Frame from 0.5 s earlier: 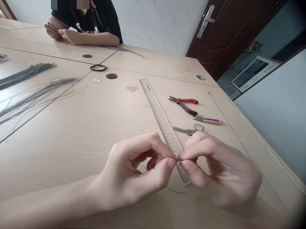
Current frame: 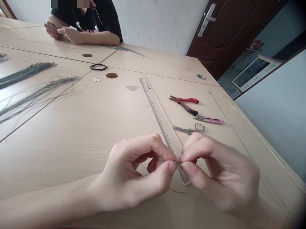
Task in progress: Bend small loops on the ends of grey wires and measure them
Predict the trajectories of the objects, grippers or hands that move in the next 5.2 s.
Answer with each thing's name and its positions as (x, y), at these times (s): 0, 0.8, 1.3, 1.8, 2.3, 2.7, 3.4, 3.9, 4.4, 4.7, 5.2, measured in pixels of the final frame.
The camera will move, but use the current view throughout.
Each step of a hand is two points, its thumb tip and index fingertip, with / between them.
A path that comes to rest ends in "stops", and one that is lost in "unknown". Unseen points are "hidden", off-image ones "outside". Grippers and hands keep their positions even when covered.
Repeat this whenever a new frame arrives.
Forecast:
right hand: (179, 165)/(185, 172) (182, 168)/(185, 174) (182, 169)/(186, 175) (181, 169)/(185, 175) (181, 169)/(186, 174) (181, 169)/(186, 175) (182, 170)/(186, 175) (182, 169)/(186, 174) (182, 170)/(185, 176) (182, 171)/(187, 177) (183, 170)/(188, 179)

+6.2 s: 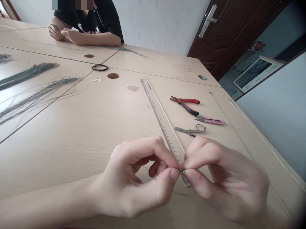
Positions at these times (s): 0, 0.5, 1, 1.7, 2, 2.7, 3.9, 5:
left hand: (174, 169)/(174, 182) (176, 170)/(176, 182) (175, 171)/(175, 186) (176, 173)/(177, 183) stops
right hand: (184, 172)/(190, 182) (191, 165)/(190, 178) (184, 164)/(196, 182) (184, 169)/(198, 183) (184, 171)/(197, 183) (183, 170)/(198, 182) (190, 165)/(196, 190) (181, 173)/(199, 188)

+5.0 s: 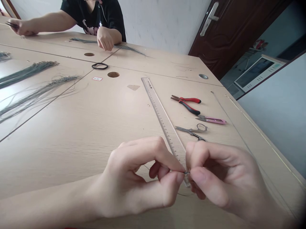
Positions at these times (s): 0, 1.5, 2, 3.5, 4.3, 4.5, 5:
thin grey wire: (186, 173) (185, 172) (185, 170) (184, 170) (184, 171) (184, 171) (180, 164)
left hand: (178, 173)/(181, 184) (175, 173)/(179, 185) (172, 170)/(176, 183) (174, 171)/(176, 183) (171, 171)/(172, 181) (172, 173)/(172, 182) (167, 163)/(169, 174)
right hand: (182, 173)/(201, 189) (182, 173)/(201, 188) (182, 169)/(200, 188) (182, 170)/(197, 188) (182, 172)/(195, 188) (182, 172)/(195, 189) (182, 161)/(188, 174)

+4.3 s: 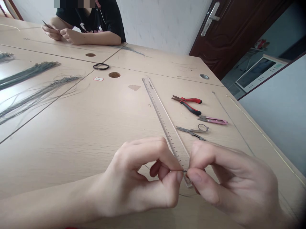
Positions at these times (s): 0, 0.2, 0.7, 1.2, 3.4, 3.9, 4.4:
thin grey wire: (185, 171) (185, 171) (181, 164) (166, 186) (249, 142) (259, 125) (259, 125)
left hand: (173, 171)/(173, 181) (173, 173)/(174, 183) (169, 163)/(170, 174) (168, 152)/(175, 164) unknown
right hand: (184, 173)/(197, 189) (183, 173)/(197, 189) (183, 161)/(190, 175) (178, 138)/(180, 154) (220, 74)/(218, 74) (170, 90)/(170, 88) (143, 112)/(143, 108)

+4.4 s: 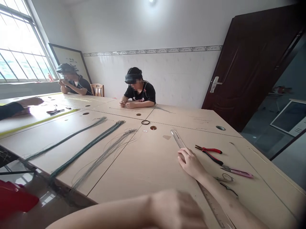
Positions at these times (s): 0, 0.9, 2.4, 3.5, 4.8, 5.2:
thin grey wire: hidden hidden hidden (123, 140) (239, 132) (263, 139)
left hand: (190, 211)/(187, 199) (138, 130)/(137, 128) (138, 131)/(138, 128) (145, 117)/(144, 117) (246, 128)/(243, 143) (265, 137)/(257, 156)
right hand: (178, 156)/(177, 153) (177, 154)/(178, 153) (177, 154)/(178, 153) (177, 154)/(178, 153) (229, 116)/(214, 122) (267, 138)/(251, 136)

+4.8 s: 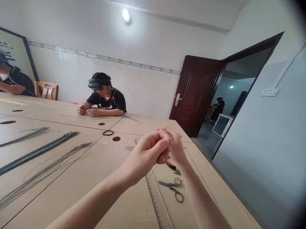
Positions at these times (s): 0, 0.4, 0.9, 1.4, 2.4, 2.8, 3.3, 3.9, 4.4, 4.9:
thin grey wire: (170, 140) (177, 146) (183, 150) (179, 150) (184, 151) (183, 150) (178, 147) (176, 145) (176, 148) (176, 148)
left hand: (170, 137)/(166, 150) (178, 144)/(173, 160) (187, 162)/(184, 174) (177, 146)/(186, 164) (184, 149)/(187, 162) (184, 149)/(186, 164) (175, 153)/(176, 163) (176, 149)/(174, 162) (178, 147)/(176, 161) (174, 148)/(168, 164)
right hand: (166, 127)/(158, 132) (179, 144)/(170, 143) (187, 139)/(181, 144) (184, 143)/(179, 150) (190, 141)/(185, 151) (187, 140)/(183, 151) (183, 147)/(182, 152) (181, 148)/(180, 153) (177, 149)/(178, 154) (179, 151)/(178, 157)

